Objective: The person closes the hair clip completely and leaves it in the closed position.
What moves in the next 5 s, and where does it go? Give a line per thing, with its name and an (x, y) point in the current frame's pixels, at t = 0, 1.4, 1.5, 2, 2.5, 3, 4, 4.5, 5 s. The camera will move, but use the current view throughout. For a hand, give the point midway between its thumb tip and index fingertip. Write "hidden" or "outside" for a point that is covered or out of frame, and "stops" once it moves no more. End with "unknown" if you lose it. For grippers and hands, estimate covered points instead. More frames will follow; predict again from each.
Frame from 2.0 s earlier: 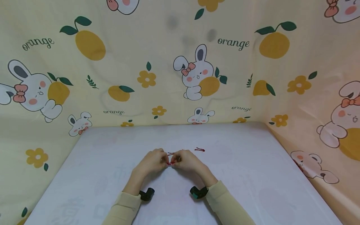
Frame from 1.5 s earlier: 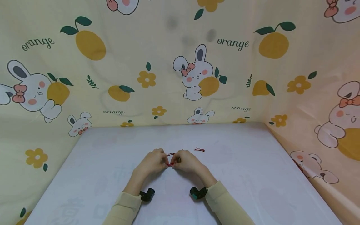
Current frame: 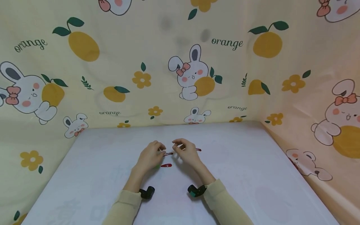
red snap hair clip: (169, 154) (169, 152) (169, 152) (170, 146) (172, 140) (172, 139) (171, 139) stops
left hand: (168, 151) (168, 154) (168, 153) (170, 147) (172, 138) (173, 139) (172, 140) stops
right hand: (176, 145) (175, 152) (175, 152) (177, 146) (178, 140) stops

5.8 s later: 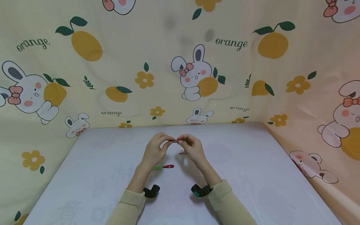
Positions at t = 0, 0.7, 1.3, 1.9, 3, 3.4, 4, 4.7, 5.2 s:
red snap hair clip: (175, 141) (176, 141) (178, 147) (179, 165) stops
left hand: (177, 142) (177, 142) (179, 148) (180, 160) (172, 165) (172, 165) (173, 167) (183, 149) (185, 153)
right hand: (182, 140) (180, 142) (184, 148) (186, 161) (184, 166) (184, 166) (184, 166) (192, 141) (193, 142)

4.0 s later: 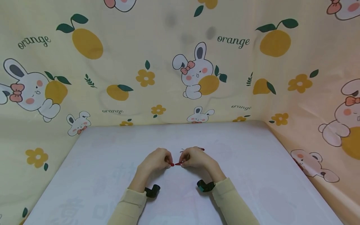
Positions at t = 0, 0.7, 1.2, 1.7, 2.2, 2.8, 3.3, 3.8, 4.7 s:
red snap hair clip: (182, 151) (182, 151) (186, 151) (185, 151) (184, 144) (184, 141) (187, 138) stops
left hand: (174, 165) (184, 148) (186, 151) (185, 151) (184, 146) (185, 142) (187, 136) stops
right hand: (185, 164) (193, 140) (194, 140) (195, 140) (192, 140) (190, 141) (194, 138) stops

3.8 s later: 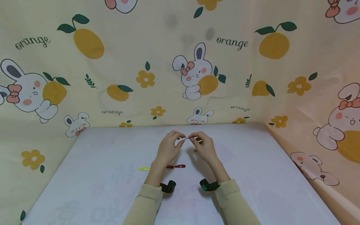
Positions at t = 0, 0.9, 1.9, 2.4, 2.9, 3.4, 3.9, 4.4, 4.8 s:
red snap hair clip: (186, 138) (186, 139) (186, 141) (186, 142) (187, 140) (188, 139) (187, 139) (189, 144) (192, 150)
left hand: (188, 139) (186, 139) (186, 141) (187, 141) (188, 140) (188, 140) (188, 141) (191, 145) (194, 151)
right hand: (193, 137) (192, 138) (192, 140) (192, 140) (193, 139) (191, 139) (191, 140) (195, 145) (197, 151)

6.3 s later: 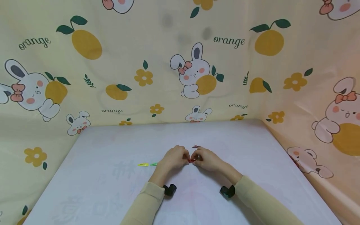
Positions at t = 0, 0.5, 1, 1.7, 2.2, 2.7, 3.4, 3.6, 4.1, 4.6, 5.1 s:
red snap hair clip: (197, 146) (197, 146) (197, 146) (197, 146) (197, 147) (197, 147) (198, 147) (199, 147) (198, 144) (197, 136) (197, 131)
left hand: (192, 162) (192, 162) (192, 162) (193, 161) (195, 151) (195, 145) (198, 146) (198, 146) (198, 144) (197, 136) (196, 132)
right hand: (196, 162) (196, 162) (199, 156) (205, 145) (205, 146) (204, 147) (205, 147) (205, 147) (205, 144) (204, 136) (204, 132)

